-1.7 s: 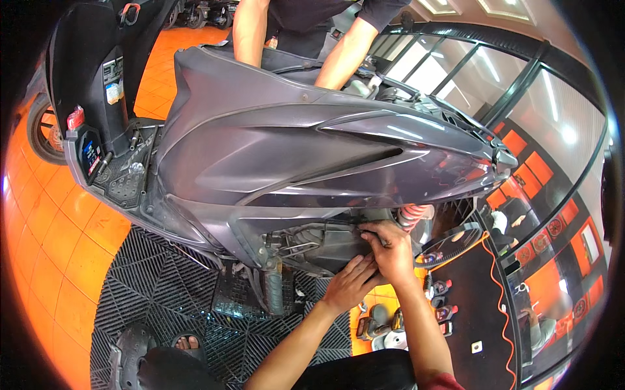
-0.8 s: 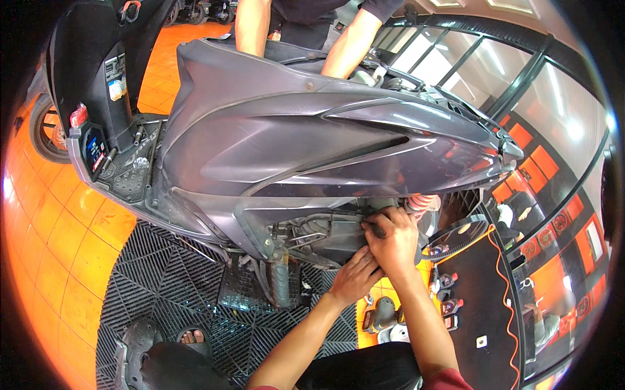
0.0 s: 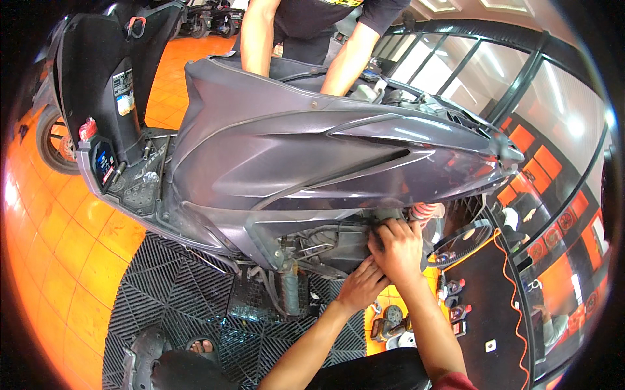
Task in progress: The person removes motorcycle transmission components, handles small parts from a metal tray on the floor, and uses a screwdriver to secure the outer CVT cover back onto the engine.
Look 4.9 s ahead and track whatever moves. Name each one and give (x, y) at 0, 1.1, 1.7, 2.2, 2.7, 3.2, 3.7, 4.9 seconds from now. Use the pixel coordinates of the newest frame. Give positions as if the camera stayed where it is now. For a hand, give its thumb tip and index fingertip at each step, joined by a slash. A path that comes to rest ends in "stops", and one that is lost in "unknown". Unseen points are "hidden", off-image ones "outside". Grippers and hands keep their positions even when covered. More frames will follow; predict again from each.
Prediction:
left hand: (385, 284)/(391, 275) (389, 275)/(390, 250) (382, 272)/(377, 243) (369, 266)/(359, 240) (384, 273)/(380, 247) (390, 283)/(382, 251) (387, 280)/(378, 248) (393, 281)/(393, 257)
right hand: (372, 237)/(381, 235) (460, 290)/(461, 290) (387, 363)/(386, 365) (400, 363)/(398, 366) (401, 362)/(399, 363) (398, 365)/(399, 366) (398, 360)/(401, 362) (435, 314)/(435, 309)

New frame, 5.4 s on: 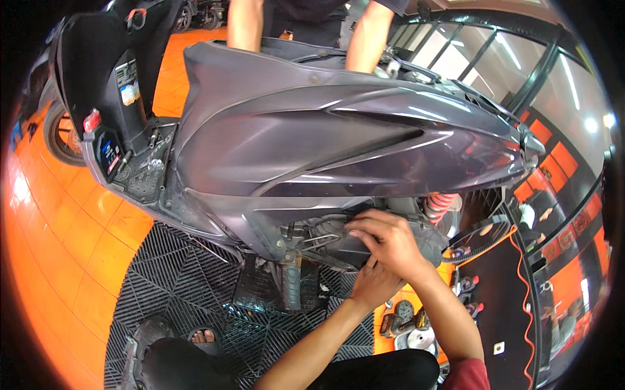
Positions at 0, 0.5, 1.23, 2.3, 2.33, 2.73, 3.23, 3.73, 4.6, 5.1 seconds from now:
smooth silver pulley disc with shaft: (421, 338) (421, 338) (421, 338) (421, 338) (421, 338) (421, 338) (421, 338) (422, 338) (423, 339) outside
left hand: (409, 276)/(405, 255) (405, 281)/(411, 259) (411, 280)/(414, 264) (410, 280)/(410, 261) (410, 280)/(411, 261) (411, 279)/(412, 260) (406, 281)/(408, 264) (374, 264)/(373, 241) (381, 255)/(372, 224) (378, 248)/(374, 218)
right hand: (358, 235)/(354, 226) (318, 224)/(323, 206) (320, 231)/(313, 209) (314, 228)/(308, 209) (315, 228)/(309, 210) (317, 228)/(306, 208) (315, 232)/(310, 216) (347, 248)/(352, 230) (430, 338)/(431, 336) outside

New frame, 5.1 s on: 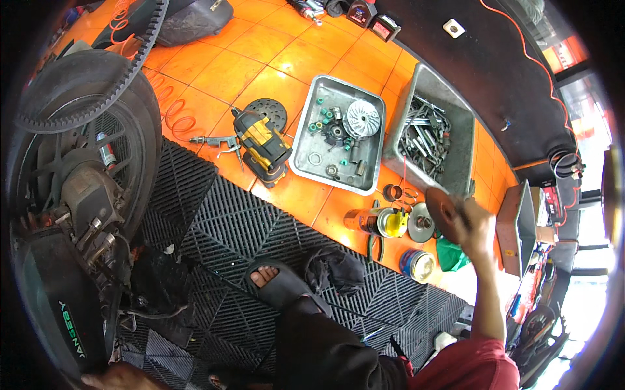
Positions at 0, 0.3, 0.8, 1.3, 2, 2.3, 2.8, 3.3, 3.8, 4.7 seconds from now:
smooth silver pulley disc with shaft: (444, 214) (422, 223) (424, 217) (422, 228) stops
dark variator ramp plate: (335, 133) (335, 133) (335, 133) (335, 133) (335, 133) (335, 133) (343, 122) (340, 166) (341, 163) hidden
small cover screw: hidden hidden hidden hidden hidden hidden hidden hidden (335, 117) (249, 282)
right hand: (456, 214)/(458, 200) (432, 237)/(431, 218) (410, 224)/(414, 217) (350, 138)/(346, 101) (354, 115)/(366, 93) (336, 129)/(341, 104) (351, 117)/(351, 108) (346, 158)/(340, 155) (334, 121)/(337, 117) (280, 300)/(243, 249)

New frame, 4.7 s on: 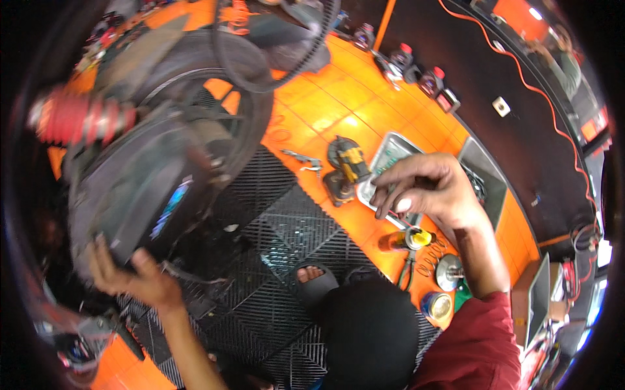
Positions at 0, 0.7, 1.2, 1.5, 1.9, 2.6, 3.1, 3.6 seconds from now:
left hand: (139, 248)/(100, 236) (149, 249)/(114, 223) (154, 286)/(114, 256) (157, 279)/(116, 249) (147, 260)/(108, 234) (191, 269)/(128, 235) (185, 274)/(130, 240) (182, 272)/(130, 239)
right hand: (394, 204)/(378, 183) (173, 253)/(169, 240) (170, 238)/(169, 222) (169, 232)/(171, 216) (173, 234)/(177, 218) (189, 244)/(198, 232) (181, 255)/(193, 245) (189, 274)/(203, 262)

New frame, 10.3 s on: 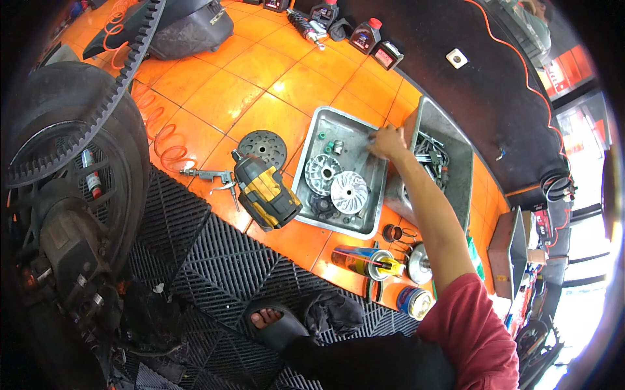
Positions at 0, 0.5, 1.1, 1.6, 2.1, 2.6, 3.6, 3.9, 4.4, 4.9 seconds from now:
small cover screw: hidden hidden hidden (335, 152) (365, 90) hidden hidden hidden hidden hidden
right hand: (366, 141)/(373, 137) (345, 148)/(347, 143) (344, 154)/(339, 154) (339, 155)/(336, 152) (367, 92)/(364, 88) unknown

